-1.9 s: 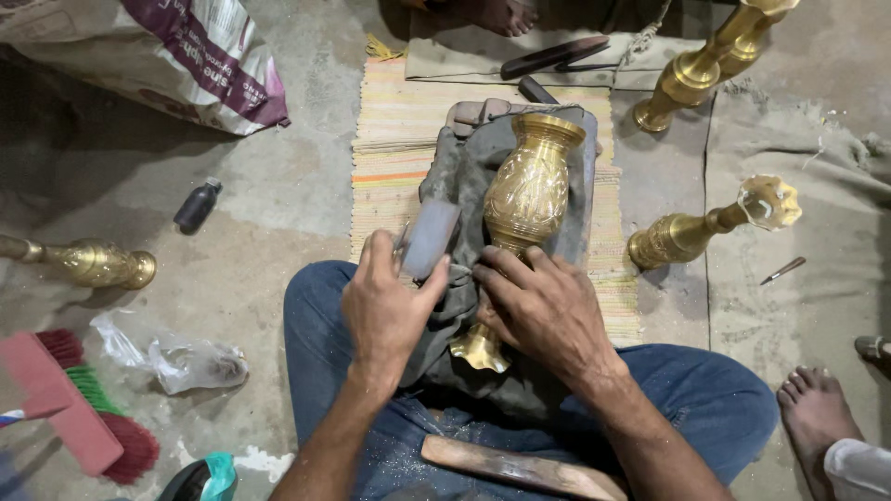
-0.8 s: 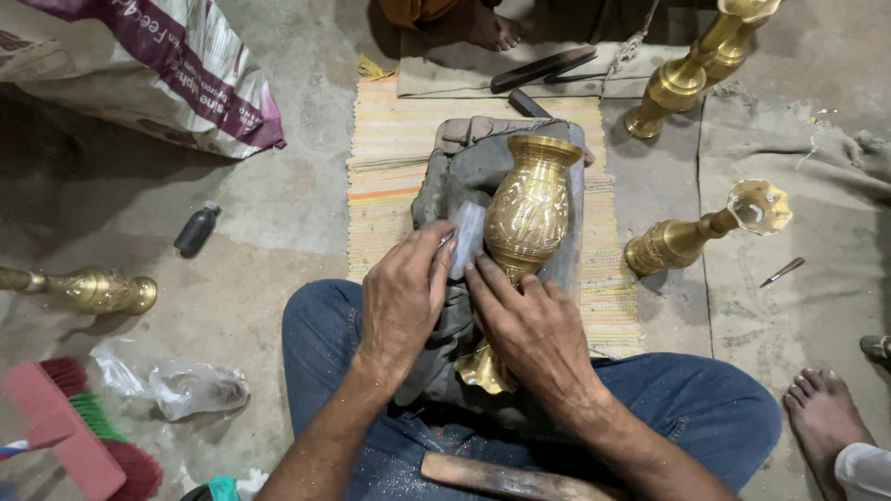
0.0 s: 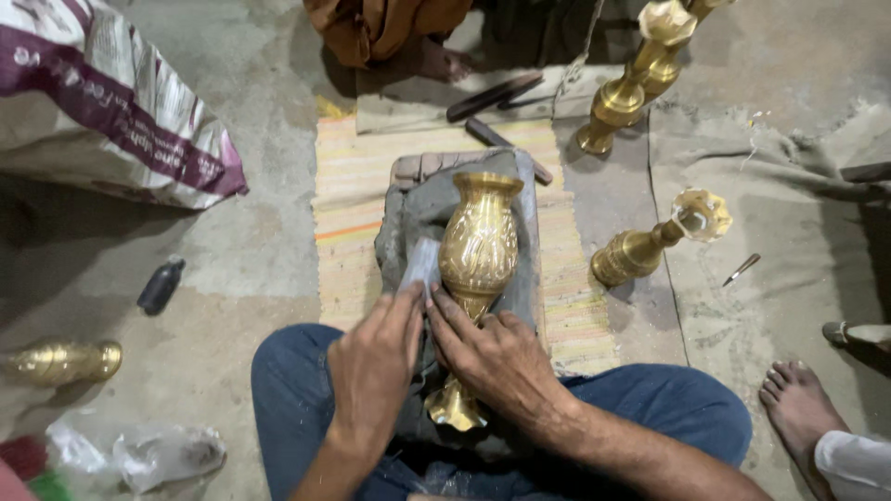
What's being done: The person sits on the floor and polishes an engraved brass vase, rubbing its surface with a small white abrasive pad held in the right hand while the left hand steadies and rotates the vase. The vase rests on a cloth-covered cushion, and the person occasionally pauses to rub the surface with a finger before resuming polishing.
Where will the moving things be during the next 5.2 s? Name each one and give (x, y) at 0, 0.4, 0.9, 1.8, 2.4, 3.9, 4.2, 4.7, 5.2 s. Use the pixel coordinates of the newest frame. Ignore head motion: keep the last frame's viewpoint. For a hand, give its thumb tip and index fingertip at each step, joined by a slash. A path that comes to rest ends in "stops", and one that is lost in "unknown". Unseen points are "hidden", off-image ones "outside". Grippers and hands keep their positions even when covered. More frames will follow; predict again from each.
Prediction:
left hand: (421, 304)/(415, 278) (423, 302)/(417, 278) (425, 300)/(417, 273) (418, 303)/(411, 275) (418, 308)/(414, 283) (414, 285)/(406, 260) (412, 303)/(403, 275) (414, 289)/(406, 261) (416, 287)/(407, 259)

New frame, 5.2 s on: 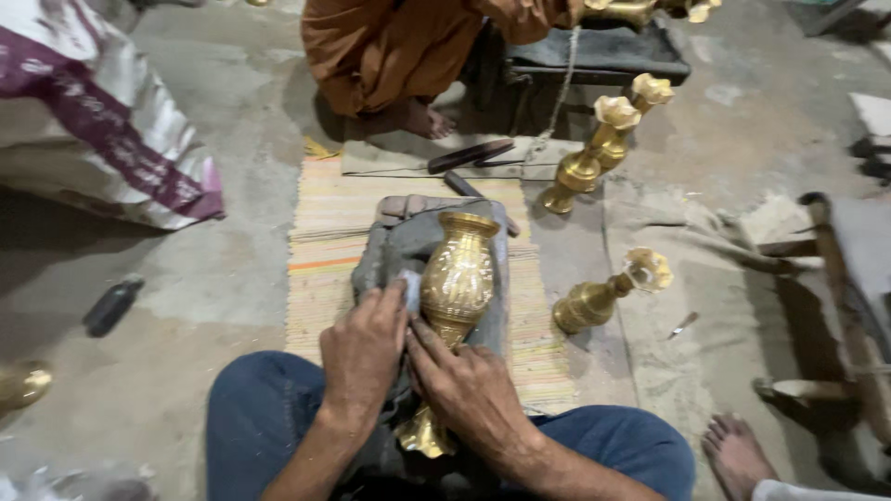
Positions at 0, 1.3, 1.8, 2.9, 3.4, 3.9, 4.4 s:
left hand: (402, 316)/(396, 289) (399, 320)/(394, 294) (394, 334)/(391, 308) (398, 322)/(393, 297) (398, 316)/(393, 290) stops

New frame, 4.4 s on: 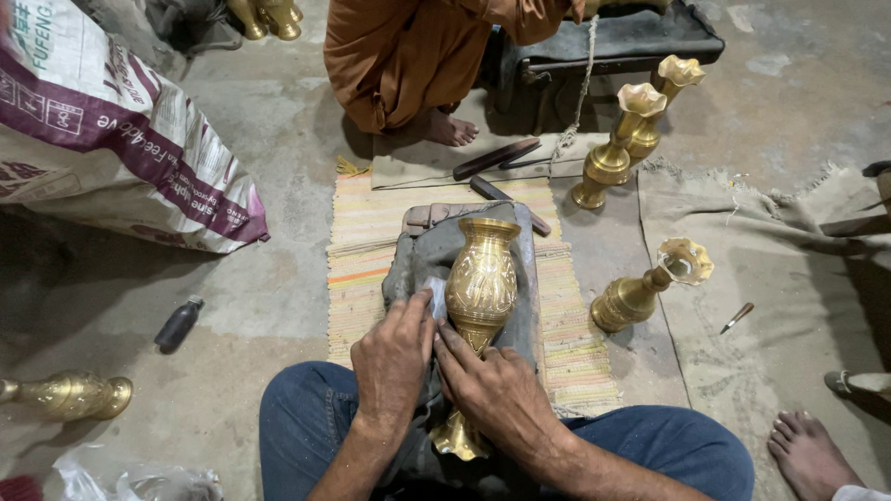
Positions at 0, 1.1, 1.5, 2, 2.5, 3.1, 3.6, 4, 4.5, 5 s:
right hand: (449, 376)/(446, 338) (452, 447)/(403, 416) (442, 378)/(433, 339) (451, 380)/(442, 338) stops

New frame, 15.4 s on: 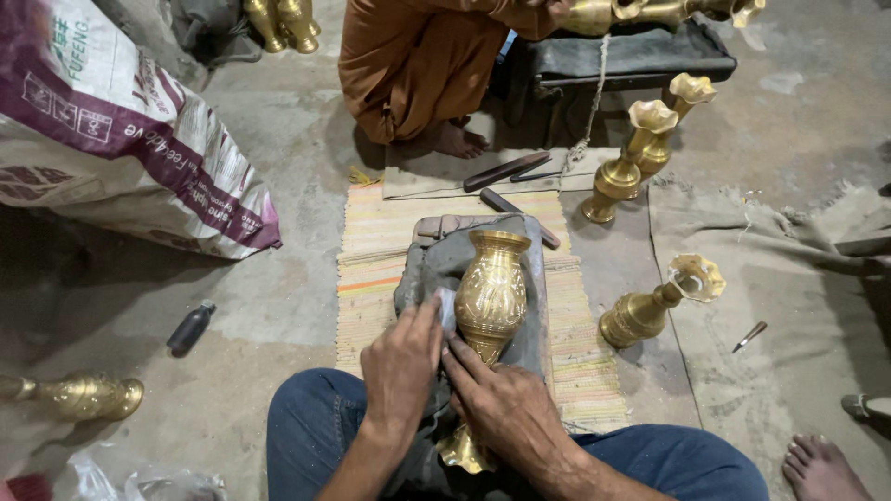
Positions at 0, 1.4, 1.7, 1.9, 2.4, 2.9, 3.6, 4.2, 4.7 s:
left hand: (437, 327)/(431, 300) (435, 343)/(429, 317) (437, 326)/(431, 301) (432, 353)/(428, 326) (430, 356)/(424, 331) (427, 348)/(423, 327) (435, 323)/(430, 301) (432, 350)/(428, 326) (432, 355)/(428, 329)

